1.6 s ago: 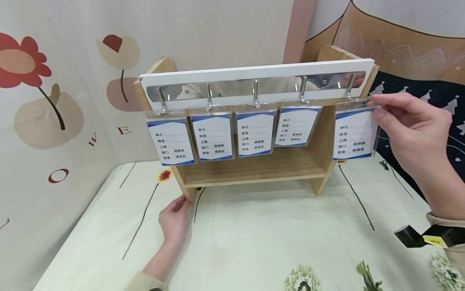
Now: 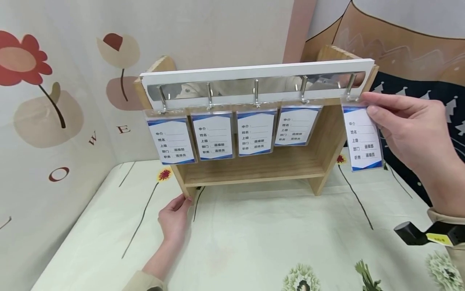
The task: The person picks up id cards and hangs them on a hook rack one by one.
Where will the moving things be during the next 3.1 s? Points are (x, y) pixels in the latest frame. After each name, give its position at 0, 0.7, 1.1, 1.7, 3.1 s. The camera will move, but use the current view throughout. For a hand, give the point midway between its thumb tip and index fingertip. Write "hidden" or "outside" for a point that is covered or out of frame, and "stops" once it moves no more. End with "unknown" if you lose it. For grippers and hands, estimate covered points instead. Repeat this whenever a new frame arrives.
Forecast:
blue and white ID card in clear sleeve: (362, 136) (367, 136) (363, 136) (346, 133) (337, 121)

